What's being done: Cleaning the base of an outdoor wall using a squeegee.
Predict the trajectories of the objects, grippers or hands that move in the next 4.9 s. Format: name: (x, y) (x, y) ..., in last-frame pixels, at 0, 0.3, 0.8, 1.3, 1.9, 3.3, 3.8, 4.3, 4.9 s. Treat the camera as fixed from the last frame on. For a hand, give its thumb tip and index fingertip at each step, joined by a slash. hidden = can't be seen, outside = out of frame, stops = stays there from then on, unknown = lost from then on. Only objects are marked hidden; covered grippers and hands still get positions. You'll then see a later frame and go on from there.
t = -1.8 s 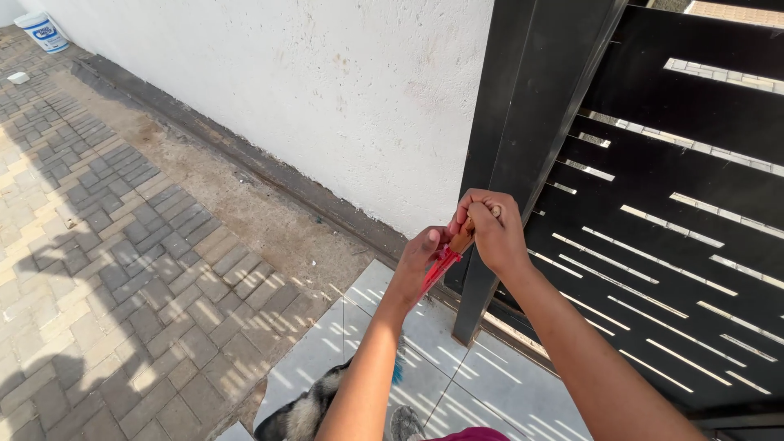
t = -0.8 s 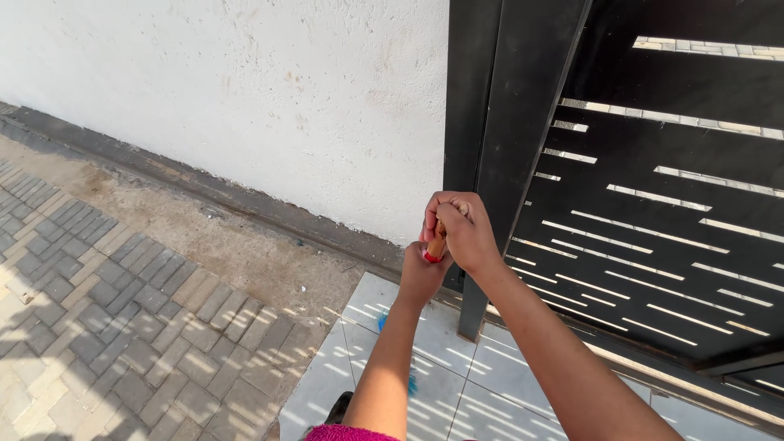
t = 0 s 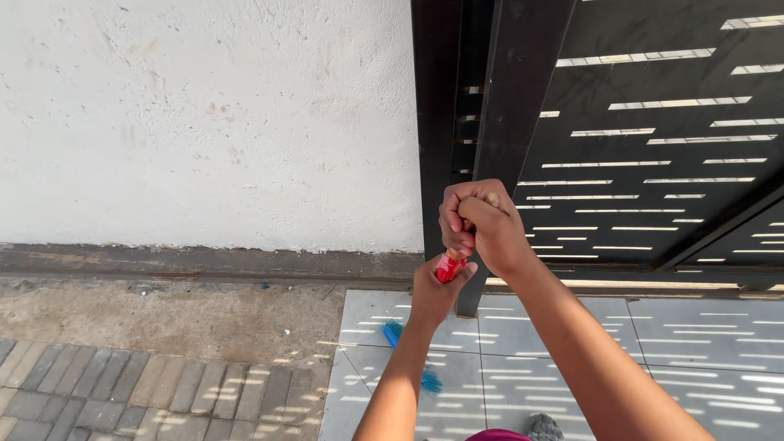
red-handled broom with blue bristles: (445, 272) (469, 274) (473, 265) (493, 234) (503, 224) (426, 226) (411, 229) (415, 222) (387, 245)
left hand: (475, 267)/(466, 270) (502, 285)/(483, 290) (495, 274)/(493, 268) (514, 248)/(509, 239) (515, 237)/(511, 235) (440, 239)/(436, 240) (432, 240)/(426, 243) (436, 236)/(426, 235) (412, 258)/(406, 254)
right hand: (460, 215)/(462, 231) (490, 194)/(486, 216) (484, 217)/(483, 234) (511, 170)/(511, 187) (531, 161)/(532, 176) (482, 159)/(479, 172) (419, 170)/(417, 183) (448, 151)/(443, 166) (395, 196)/(395, 209)

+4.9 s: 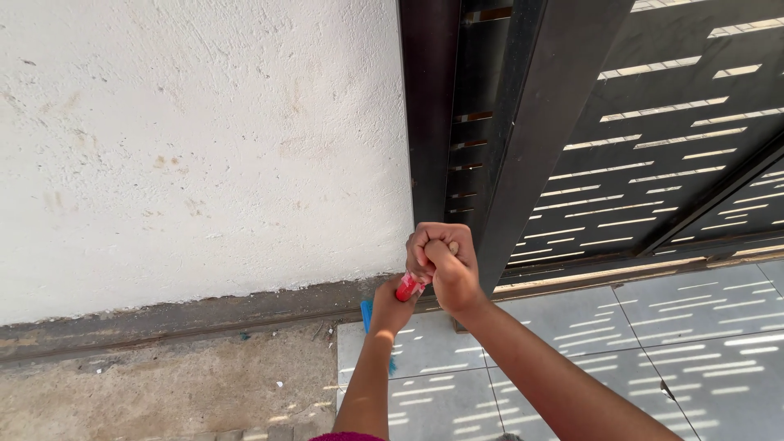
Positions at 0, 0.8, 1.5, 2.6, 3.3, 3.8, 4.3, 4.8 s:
red-handled broom with blue bristles: (404, 290) (387, 283) (388, 281) (415, 309) (360, 357) (360, 333) (335, 326) (365, 286)
left hand: (422, 289)/(415, 285) (398, 284)/(395, 275) (416, 286)/(417, 282) (430, 301)/(431, 298) (367, 342)/(366, 340) (393, 314)/(397, 309) (354, 321)/(355, 316) (385, 287)/(387, 281)
right hand: (424, 250)/(427, 267) (409, 231)/(409, 246) (376, 197)/(375, 220) (427, 223)/(428, 254) (401, 333)/(404, 351) (364, 282)/(356, 314) (358, 300)/(357, 315) (381, 218)/(375, 235)

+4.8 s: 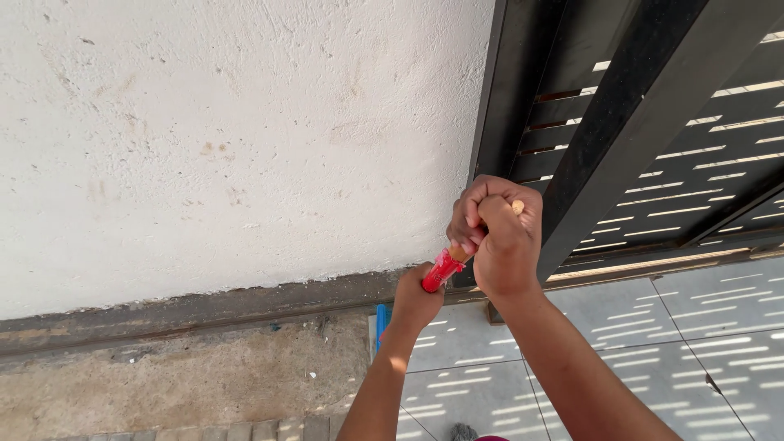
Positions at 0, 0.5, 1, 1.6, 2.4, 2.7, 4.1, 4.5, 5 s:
red-handled broom with blue bristles: (434, 281) (390, 292) (349, 310) (345, 304) (318, 299) (308, 296) (435, 172) (415, 183) (403, 166)
left hand: (437, 281)/(438, 275) (396, 293)/(396, 285) (361, 309)/(361, 304) (360, 303)/(361, 297) (341, 303)/(344, 295) (332, 297)/(336, 292) (458, 198)/(459, 196) (433, 207)/(433, 208) (420, 187)/(423, 187)
right hand: (483, 208)/(478, 226) (462, 230)/(461, 244) (381, 279)/(380, 292) (370, 267)/(368, 283) (334, 259)/(331, 276) (359, 241)/(356, 259) (426, 69)/(418, 87) (426, 84)/(420, 102) (448, 32)/(440, 51)

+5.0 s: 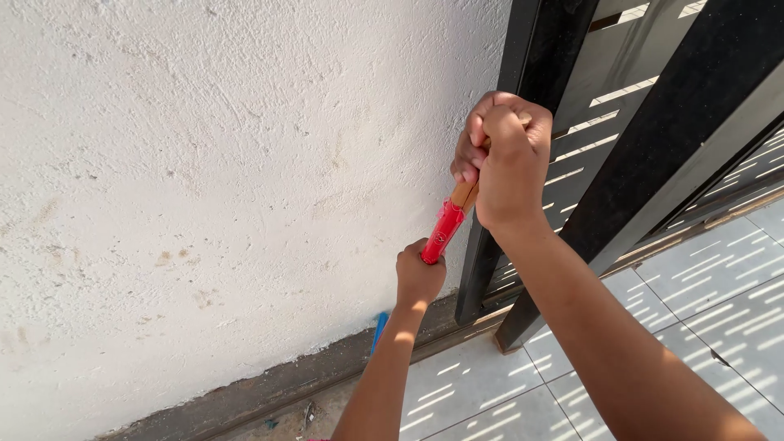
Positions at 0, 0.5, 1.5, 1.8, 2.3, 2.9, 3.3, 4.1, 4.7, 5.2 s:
red-handled broom with blue bristles: (432, 251) (449, 262) (467, 258) (442, 272) (476, 247) (426, 282) (410, 274) (352, 332) (406, 282) (407, 280)
left hand: (437, 253)/(439, 252) (463, 266)/(458, 266) (473, 259)/(471, 257) (443, 278)/(441, 277) (484, 257)/(485, 255) (426, 288)/(426, 286) (411, 281)/(412, 274) (357, 333)/(353, 330) (419, 284)/(423, 279) (419, 278)/(417, 278)
right hand: (491, 122)/(487, 145) (462, 175)/(461, 198) (481, 177)/(477, 197) (466, 192)/(466, 211) (542, 121)/(533, 147) (462, 208)/(460, 224) (469, 168)/(466, 188) (389, 271)/(392, 286) (416, 177)/(415, 200) (403, 209)/(401, 230)

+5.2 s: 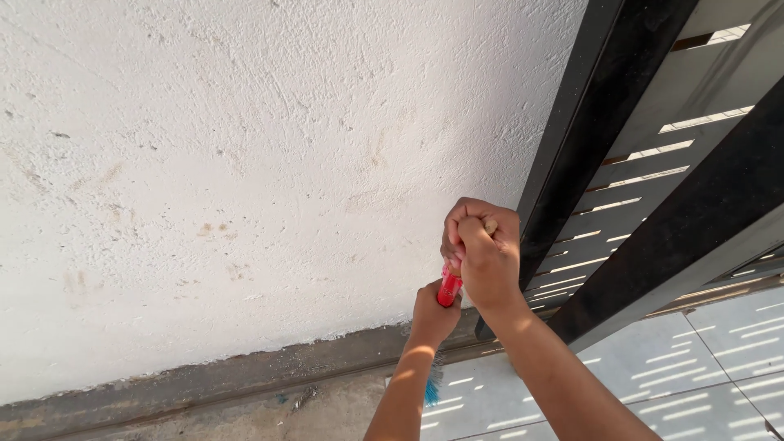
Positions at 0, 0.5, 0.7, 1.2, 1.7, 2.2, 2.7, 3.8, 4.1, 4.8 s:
red-handled broom with blue bristles: (447, 295) (385, 329) (400, 306) (410, 308) (373, 331) (406, 323) (347, 339) outside outside outside
left hand: (457, 292)/(455, 292) (386, 331)/(386, 326) (410, 302)/(409, 300) (423, 301)/(421, 303) (385, 330)/(383, 324) (429, 315)/(431, 312) (366, 339)/(365, 330) (480, 413)/(480, 401) (441, 417)/(439, 412) (338, 434)/(338, 428)
right hand: (462, 227)/(456, 249) (427, 271)/(429, 285) (457, 216)/(455, 236) (424, 234)/(423, 254) (442, 261)/(443, 277) (426, 259)/(415, 283) (422, 299)/(415, 314) outside outside outside

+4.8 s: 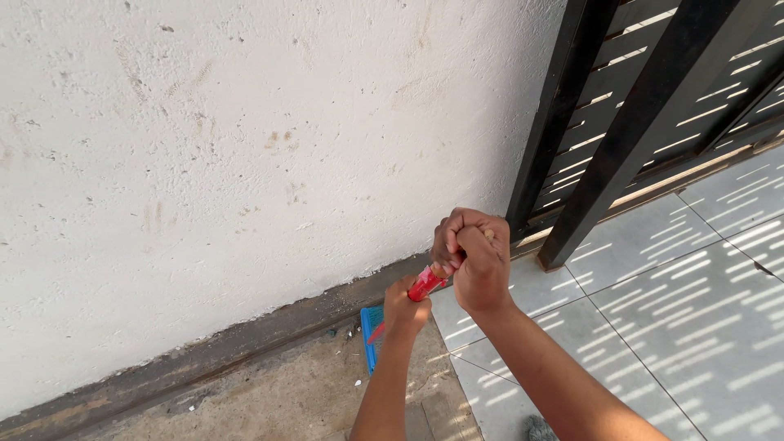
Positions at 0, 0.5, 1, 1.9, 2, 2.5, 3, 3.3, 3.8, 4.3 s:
red-handled broom with blue bristles: (418, 290) (402, 285) (446, 278) (434, 276) (438, 276) (387, 303) (386, 300) (429, 274) (393, 305) (426, 279)
left hand: (419, 291)/(418, 287) (407, 286)/(405, 280) (456, 270)/(453, 271) (445, 270)/(444, 276) (450, 269)/(449, 275) (391, 306)/(396, 302) (401, 294)/(404, 288) (447, 268)/(446, 269) (400, 304)/(402, 298) (440, 272)/(441, 271)
right hand: (457, 232)/(458, 252) (487, 194)/(488, 211) (469, 192)/(463, 220) (491, 179)/(484, 204) (484, 184)/(474, 208) (439, 241)/(441, 258) (451, 216)/(449, 235) (477, 166)/(472, 190) (438, 253)/(440, 272) (488, 191)/(479, 212)

